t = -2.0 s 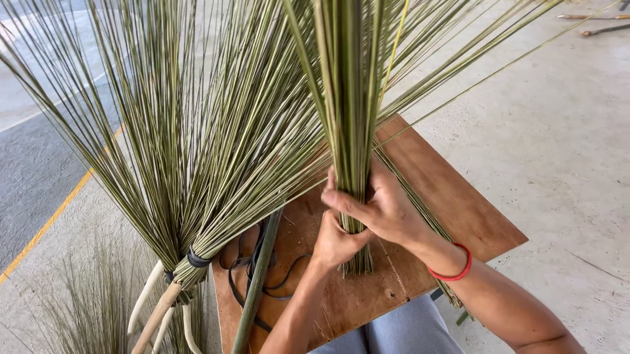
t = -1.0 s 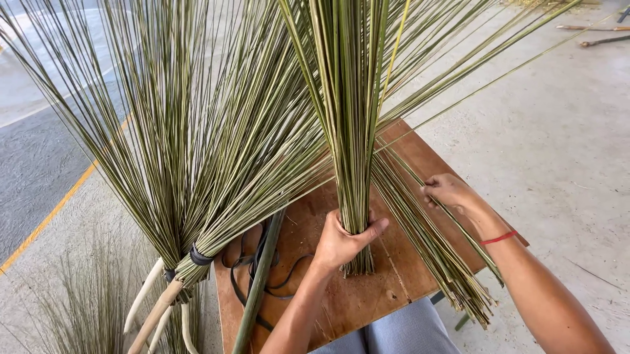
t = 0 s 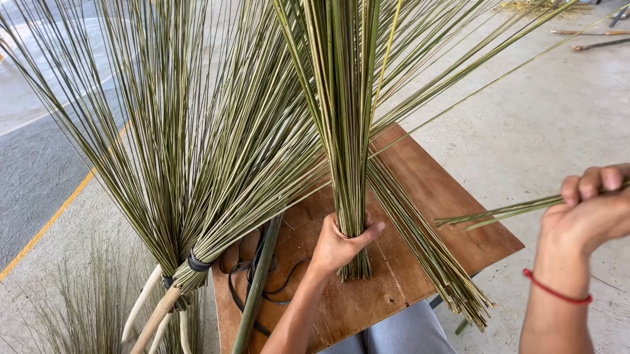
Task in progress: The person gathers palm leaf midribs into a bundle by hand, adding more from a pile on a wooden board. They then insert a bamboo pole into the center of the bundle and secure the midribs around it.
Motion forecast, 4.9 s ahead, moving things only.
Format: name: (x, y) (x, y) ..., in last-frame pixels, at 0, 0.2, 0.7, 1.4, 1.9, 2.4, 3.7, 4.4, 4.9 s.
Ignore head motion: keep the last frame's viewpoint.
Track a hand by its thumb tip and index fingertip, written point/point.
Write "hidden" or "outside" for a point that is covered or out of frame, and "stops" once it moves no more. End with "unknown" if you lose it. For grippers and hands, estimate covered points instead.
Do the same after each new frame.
thick bundle of palm midribs: (348, 133) (347, 134) (347, 134) (351, 131) (349, 131) (347, 128) (344, 121) stops
small bunch of palm midribs: (561, 200) (544, 184) (433, 122) hidden hidden hidden hidden hidden hidden
small bunch of palm midribs: hidden hidden hidden hidden hidden hidden (432, 168) (435, 164) (451, 162)
left hand: (382, 229)/(367, 233) (383, 230)/(367, 235) (381, 232)/(377, 227) (384, 229)/(377, 222) (387, 223)/(374, 221) (380, 218)/(368, 220) (379, 216)/(363, 222) stops
right hand: outside/(613, 181) (517, 198)/(500, 197) (393, 206)/(381, 210) (343, 265)/(355, 202) (342, 263)/(353, 200) (416, 205)/(432, 216) (438, 185)/(430, 192) (443, 184)/(434, 190) (459, 187)/(448, 188)

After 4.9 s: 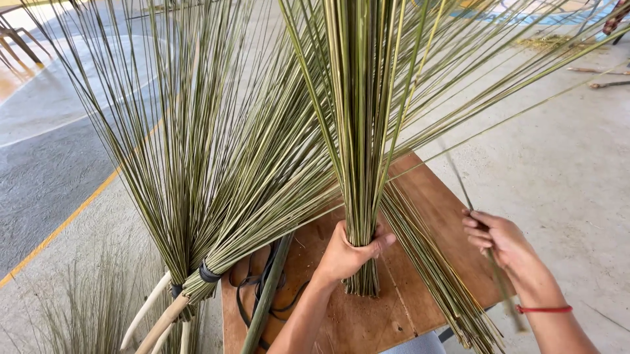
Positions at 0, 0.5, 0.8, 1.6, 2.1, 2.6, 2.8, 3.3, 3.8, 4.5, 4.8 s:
thick bundle of palm midribs: (361, 146) (363, 146) (365, 143) (370, 139) (379, 146) (364, 145) stops
small bunch of palm midribs: (465, 193) (517, 193) (578, 231) hidden hidden hidden hidden hidden hidden hidden hidden
small bunch of palm midribs: hidden hidden hidden hidden hidden hidden hidden (465, 195) (578, 245) (423, 140) hidden
left hand: (392, 240)/(376, 244) (393, 240)/(377, 244) (394, 240)/(382, 243) (398, 236)/(388, 229) (401, 241)/(390, 240) (395, 234)/(381, 238) (395, 237)/(383, 240) (395, 237)/(382, 239) (396, 238)/(384, 239) (395, 235)/(392, 217) (392, 232)/(387, 228)
right hand: (472, 218)/(461, 218) (520, 217)/(512, 214) (611, 224)/(597, 224) (364, 264)/(375, 225) (354, 276)/(359, 250) (435, 253)/(445, 251) (438, 250)/(444, 251) (471, 223)/(472, 226) (618, 238)/(608, 240) (393, 238)/(385, 222) (385, 252)/(387, 219)

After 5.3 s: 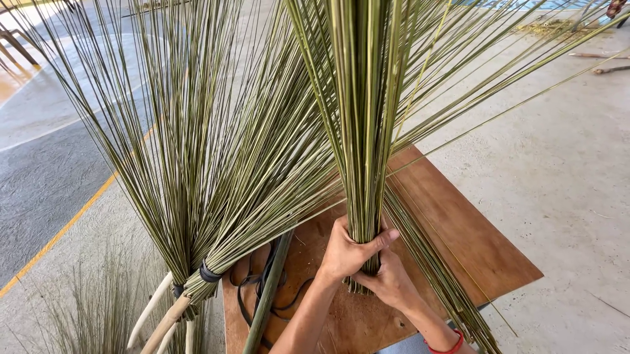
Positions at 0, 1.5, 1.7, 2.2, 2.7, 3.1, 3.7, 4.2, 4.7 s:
small bunch of palm midribs: hidden hidden hidden (410, 216) (438, 205) (510, 187) (544, 237) (404, 146) hidden
right hand: (351, 277)/(356, 249) (419, 251)/(433, 252) (420, 253)/(432, 254) (428, 242)/(431, 244) (457, 224)/(444, 231) (507, 203)/(494, 199) (508, 243)/(505, 244) (384, 260)/(391, 236) (385, 267)/(390, 240)

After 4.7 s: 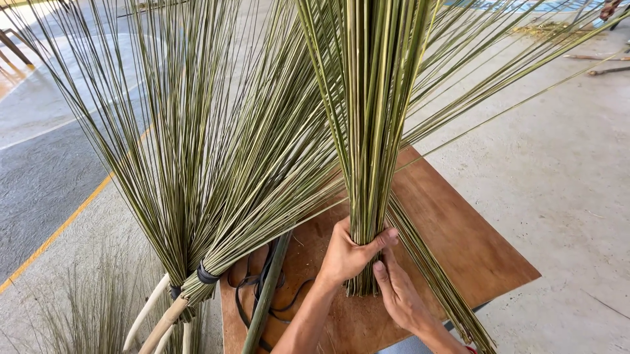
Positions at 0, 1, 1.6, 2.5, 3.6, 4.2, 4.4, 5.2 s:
thick bundle of palm midribs: (369, 143) (354, 141) (355, 142) (354, 142) (369, 142) (362, 145) stops
small bunch of palm midribs: hidden hidden (404, 201) (547, 236) hidden hidden hidden hidden
right hand: (383, 267)/(387, 239) (420, 253)/(431, 257) (429, 243)/(433, 253) (515, 240)/(505, 241) (360, 280)/(372, 232) (411, 247)/(416, 238) (421, 253)/(430, 249) (431, 242)/(433, 245)

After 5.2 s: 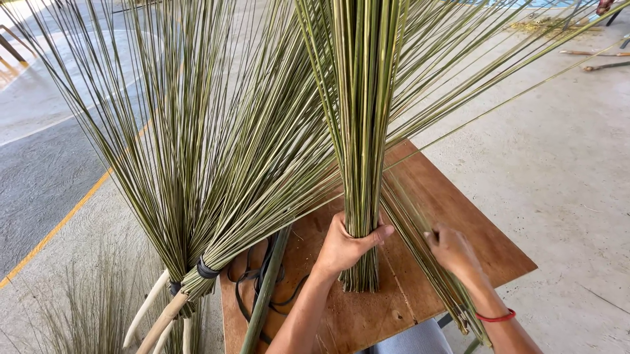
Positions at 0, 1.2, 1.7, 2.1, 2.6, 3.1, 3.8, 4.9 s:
small bunch of palm midribs: (411, 205) (403, 140) hidden hidden hidden hidden hidden hidden
small bunch of palm midribs: hidden hidden hidden hidden hidden (394, 211) (449, 181) (387, 137)
right hand: (428, 236)/(431, 239) (381, 244)/(378, 228) (347, 268)/(353, 249) (345, 270)/(352, 237) (401, 252)/(425, 237) (413, 244)/(422, 244) (463, 219)/(462, 219) (381, 243)/(381, 213)

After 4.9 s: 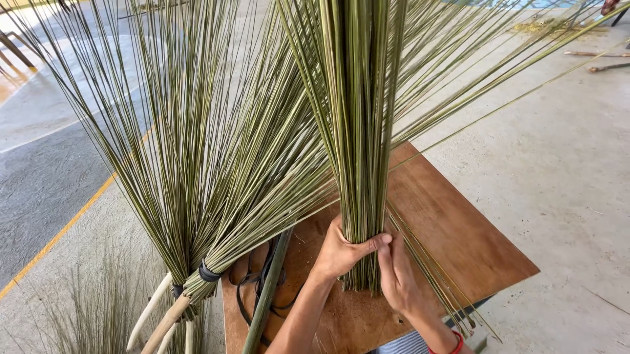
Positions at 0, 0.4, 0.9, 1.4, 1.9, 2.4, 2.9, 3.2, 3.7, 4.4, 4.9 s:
thick bundle of palm midribs: (361, 141) (369, 133) (362, 137) (361, 138) (361, 142) (360, 142) (357, 141) (357, 142) (360, 141) (388, 146) (515, 157)
small bunch of palm midribs: hidden hidden (395, 215) (396, 209) (421, 194) (582, 227) (532, 217) (417, 147) (402, 151) hidden hidden
left hand: (387, 242)/(380, 226) (394, 244)/(389, 236) (390, 248)/(381, 243) (390, 249)/(380, 244) (389, 250)/(379, 245) (389, 249)/(379, 246) (387, 249)/(379, 243) (386, 247)/(385, 234) (389, 245)/(383, 234) (403, 253)/(400, 239) (382, 229)/(400, 180)
right hand: (381, 248)/(381, 218) (346, 274)/(358, 226) (393, 260)/(406, 222) (420, 254)/(431, 249) (449, 239)/(448, 247) (603, 223)/(578, 228) (443, 254)/(433, 252) (391, 249)/(382, 237) (359, 269)/(380, 224) (357, 278)/(365, 231) (387, 257)/(394, 241)

